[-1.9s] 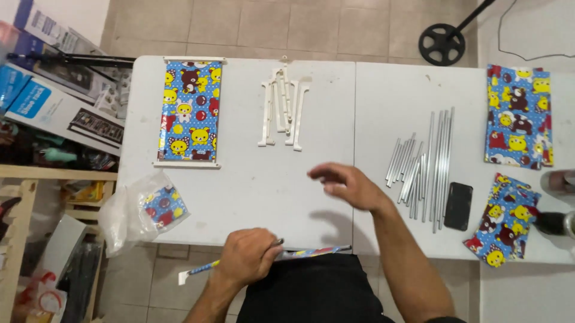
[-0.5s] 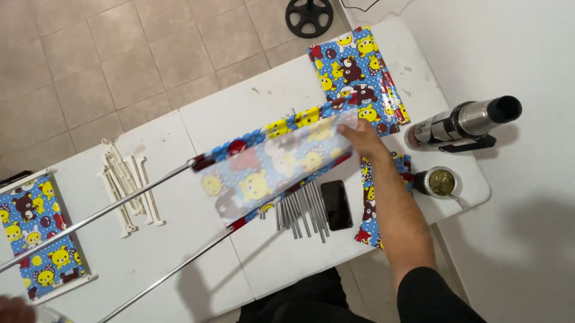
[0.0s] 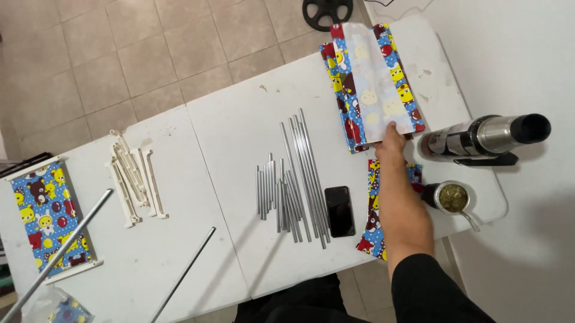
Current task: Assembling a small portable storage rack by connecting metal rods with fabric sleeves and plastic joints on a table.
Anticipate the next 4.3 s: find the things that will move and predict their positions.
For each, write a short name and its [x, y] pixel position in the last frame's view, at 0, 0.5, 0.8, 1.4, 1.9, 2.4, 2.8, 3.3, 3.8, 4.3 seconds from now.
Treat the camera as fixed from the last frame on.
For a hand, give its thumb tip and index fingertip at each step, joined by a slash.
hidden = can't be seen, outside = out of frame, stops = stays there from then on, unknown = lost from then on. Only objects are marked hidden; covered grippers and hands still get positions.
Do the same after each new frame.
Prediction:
blue cartoon fabric sleeve: [376, 81] [363, 89] stops
long metal rod: hidden [224, 249] [232, 285] outside outside outside [352, 208] [312, 184] [309, 192] [309, 192]
long metal rod: hidden [229, 303] outside outside outside outside outside outside outside outside
white plastic side bracket: hidden [122, 308] [151, 293] outside outside outside outside outside outside [134, 301]
right hand: [393, 116]/[395, 127] [330, 189]/[323, 177] [265, 268]/[278, 285] outside outside outside [360, 236]/[358, 240] [315, 196]/[320, 186] [225, 319]/[246, 322] outside

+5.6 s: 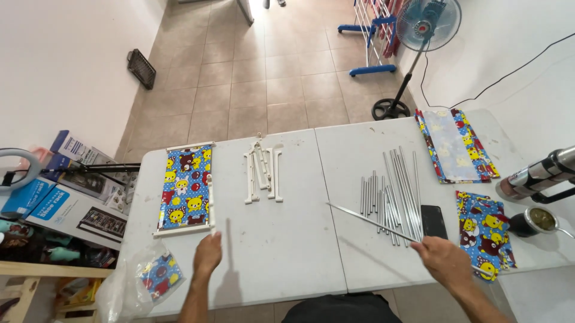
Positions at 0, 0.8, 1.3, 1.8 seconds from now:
long metal rod: [409, 239] [415, 229] [421, 195] [424, 194]
white plastic side bracket: [212, 220] [308, 229] [326, 226] [335, 233]
left hand: [218, 232]/[223, 242] [308, 261]/[300, 272] [325, 253]/[318, 264] [338, 257]/[330, 269]
right hand: [412, 246]/[425, 259] [413, 245]/[408, 249] [405, 221]/[409, 219] [383, 252]/[381, 255]

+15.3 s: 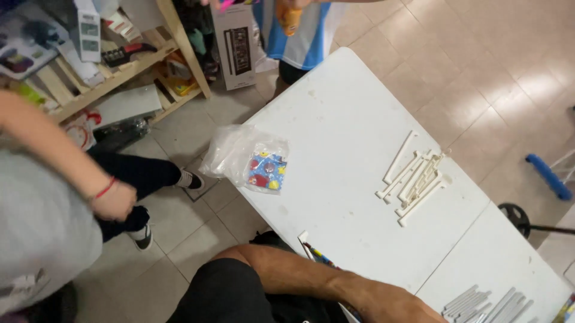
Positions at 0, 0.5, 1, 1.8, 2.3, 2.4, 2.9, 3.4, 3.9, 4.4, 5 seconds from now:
blue cartoon fabric sleeve: [322, 258] [440, 321] outside outside outside outside outside outside outside outside outside
white plastic side bracket: hidden outside outside outside outside outside outside outside outside outside [400, 262]
white plastic side bracket: [305, 244] [369, 240] outside outside outside [423, 315] outside outside outside outside outside

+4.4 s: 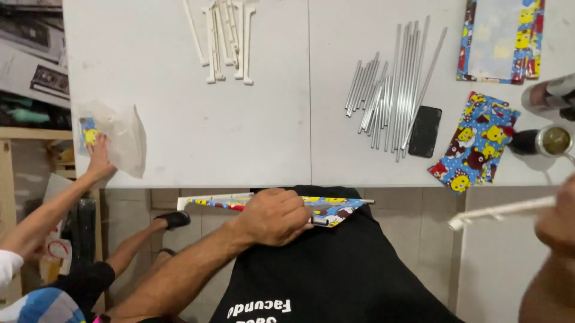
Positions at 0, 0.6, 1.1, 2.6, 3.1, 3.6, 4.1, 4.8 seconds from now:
blue cartoon fabric sleeve: [283, 210] [260, 231] [225, 231] [365, 108] [504, 38] [497, 42] stops
white plastic side bracket: [508, 211] [308, 125] [258, 64] stops
white plastic side bracket: [211, 199] [176, 264] [151, 281] hidden hidden [143, 125] [253, 162] [134, 252]
long metal rod: hidden hidden hidden hidden hidden [231, 101] [359, 159] [238, 216]
long metal rod: hidden hidden hidden hidden hidden [284, 181] [324, 163] [173, 219]
left hand: [314, 224]/[305, 214] [256, 255]/[254, 246] [243, 238]/[239, 230] unknown
right hand: [566, 199]/[564, 178] [327, 138]/[325, 141] [295, 162]/[274, 161] [444, 111]/[442, 112] [489, 86]/[477, 98] [475, 90]/[479, 93] [351, 155]/[344, 159] [212, 230]/[250, 215]

